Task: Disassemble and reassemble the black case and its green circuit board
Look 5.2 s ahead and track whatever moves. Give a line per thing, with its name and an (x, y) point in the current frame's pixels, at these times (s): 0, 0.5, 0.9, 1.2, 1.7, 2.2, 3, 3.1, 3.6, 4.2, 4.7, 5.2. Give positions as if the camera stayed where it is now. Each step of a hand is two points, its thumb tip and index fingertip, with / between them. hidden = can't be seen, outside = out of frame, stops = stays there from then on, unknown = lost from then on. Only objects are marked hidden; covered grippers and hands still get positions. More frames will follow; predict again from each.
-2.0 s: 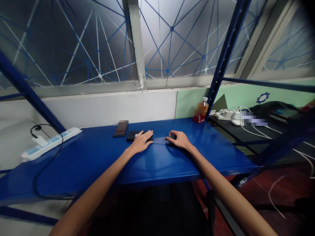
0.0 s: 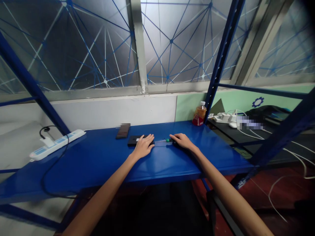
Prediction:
right hand: (170, 136)/(175, 142) (170, 138)/(175, 142) stops

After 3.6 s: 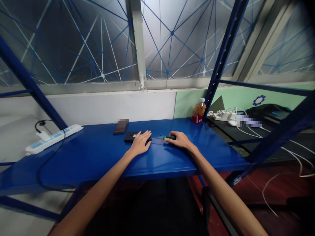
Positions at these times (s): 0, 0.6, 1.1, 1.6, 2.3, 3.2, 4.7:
black case: (136, 137) (137, 137) (137, 137) (136, 137) (136, 137) (141, 135) (143, 142)
green and black screwdriver: (164, 138) (165, 138) (165, 138) (165, 138) (165, 137) (174, 135) (174, 133)
left hand: (150, 141)/(153, 133) (151, 141)/(153, 133) (151, 141)/(153, 133) (152, 141)/(153, 133) (152, 141)/(153, 134) (147, 135)/(144, 132) (145, 133)/(144, 135)
right hand: (166, 138)/(171, 139) (167, 137)/(171, 138) (166, 138)/(171, 138) (166, 137)/(171, 141) (167, 135)/(172, 139) (178, 130)/(180, 135) (178, 129)/(179, 135)

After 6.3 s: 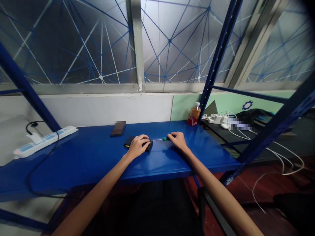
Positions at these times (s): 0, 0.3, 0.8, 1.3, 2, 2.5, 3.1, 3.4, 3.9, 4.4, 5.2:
right hand: (169, 134)/(172, 141) (169, 135)/(172, 141) (169, 134)/(171, 141) (169, 134)/(170, 140) (172, 133)/(173, 139) (171, 134)/(173, 140) (170, 134)/(172, 141) (167, 136)/(170, 138) (167, 136)/(172, 142) (166, 141)/(170, 139) (166, 138)/(171, 141)

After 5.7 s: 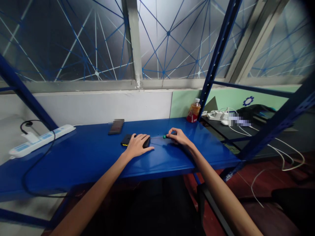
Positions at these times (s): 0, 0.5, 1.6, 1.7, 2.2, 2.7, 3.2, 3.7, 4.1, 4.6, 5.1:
right hand: (166, 134)/(170, 135) (165, 137)/(169, 137) (165, 137)/(169, 139) (165, 140)/(167, 138) (165, 140)/(168, 137) (165, 138)/(170, 139) (165, 137)/(170, 139) (165, 139)/(169, 137) (165, 137)/(169, 140) (166, 136)/(170, 141) (165, 136)/(171, 144)

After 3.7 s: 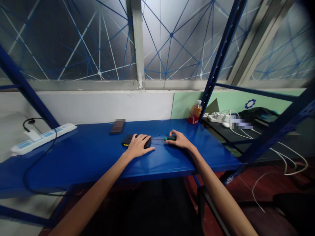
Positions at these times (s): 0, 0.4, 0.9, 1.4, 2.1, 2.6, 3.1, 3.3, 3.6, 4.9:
right hand: (166, 140)/(170, 138) (166, 138)/(170, 141) (167, 137)/(171, 142) (166, 137)/(172, 145) (165, 139)/(170, 141) (166, 137)/(171, 144) (165, 140)/(170, 142) (165, 138)/(170, 143) (165, 143)/(168, 138) (170, 134)/(174, 138)

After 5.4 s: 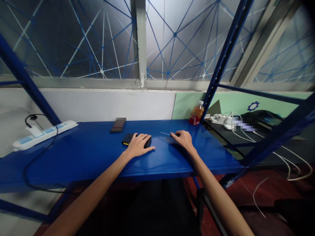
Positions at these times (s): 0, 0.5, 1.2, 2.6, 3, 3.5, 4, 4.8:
green and black screwdriver: (171, 135) (166, 138) (165, 141) stops
left hand: (155, 148)/(152, 137) (152, 141)/(151, 137) (150, 141)/(151, 141) (153, 144)/(153, 139) (150, 150)/(153, 139) (151, 147)/(152, 137) stops
right hand: (171, 133)/(174, 138) (166, 136)/(171, 143) (165, 138)/(169, 144) (165, 139)/(168, 143) (165, 139)/(168, 143) (164, 140)/(168, 145) (164, 140)/(168, 145) (165, 143)/(169, 145)

